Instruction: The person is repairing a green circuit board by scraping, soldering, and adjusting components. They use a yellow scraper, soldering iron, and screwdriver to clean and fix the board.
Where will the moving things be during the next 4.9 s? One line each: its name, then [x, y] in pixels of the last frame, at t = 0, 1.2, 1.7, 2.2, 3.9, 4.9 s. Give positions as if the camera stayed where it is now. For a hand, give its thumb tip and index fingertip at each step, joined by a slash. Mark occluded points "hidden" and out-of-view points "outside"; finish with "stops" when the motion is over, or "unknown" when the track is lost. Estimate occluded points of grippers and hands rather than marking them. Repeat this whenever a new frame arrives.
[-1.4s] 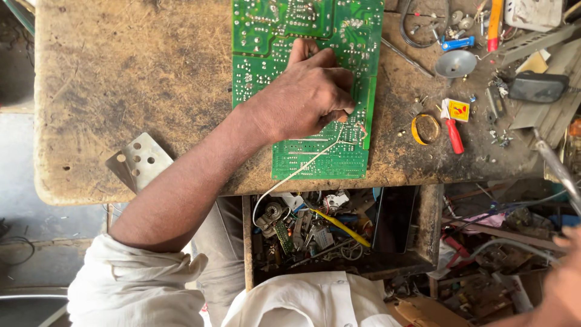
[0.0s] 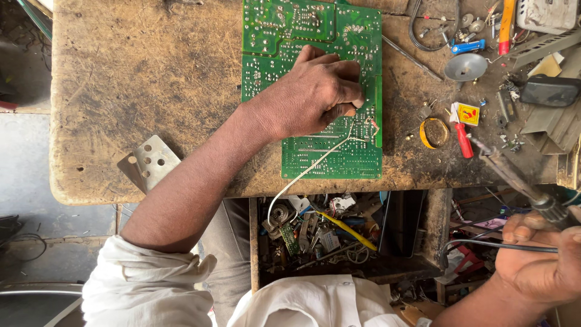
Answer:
green circuit board: [318, 86] [296, 85] hidden hidden [300, 85] [303, 85]
black-handled soldering iron: [537, 198] [571, 212] hidden hidden [532, 166] [532, 166]
yellow and white matchbox: [466, 114] [466, 114] [466, 114] [466, 114] [466, 114] [475, 105]
left hand: [348, 115]/[354, 107] [226, 4]/outside unknown
right hand: [573, 241]/[554, 232] [563, 219]/[578, 215] unknown

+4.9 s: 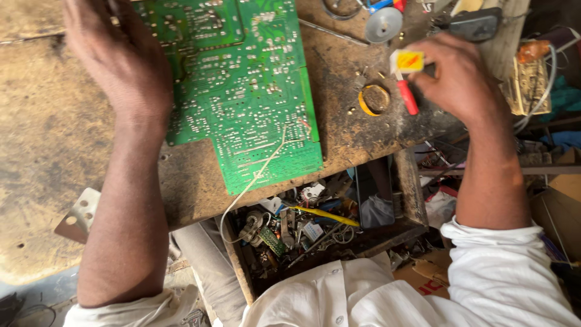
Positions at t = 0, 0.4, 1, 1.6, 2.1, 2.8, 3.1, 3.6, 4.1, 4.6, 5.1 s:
green circuit board: [241, 86] [244, 88] [249, 87] stops
black-handled soldering iron: [480, 104] [480, 104] [480, 104] [480, 104] [480, 104] [480, 104] [480, 104] [480, 104] [480, 102] [493, 114] [493, 110]
yellow and white matchbox: [408, 61] [321, 52] hidden hidden hidden hidden hidden hidden hidden hidden hidden
left hand: outside outside [139, 1]/outside [158, 7]/[157, 4] outside/[137, 2] outside/[140, 1] outside [264, 77]/[263, 74] [288, 112]/[290, 108] [289, 117]/[293, 113] [291, 118]/[294, 115]
right hand: [414, 75]/[410, 48] [334, 56]/[330, 46] [314, 70]/[309, 56] [295, 47]/[293, 34] [302, 71]/[302, 36] [309, 82]/[309, 40] [327, 78]/[341, 24] [497, 127]/[495, 147] [487, 131]/[500, 123] [491, 131]/[501, 129] [512, 154]/[517, 156]

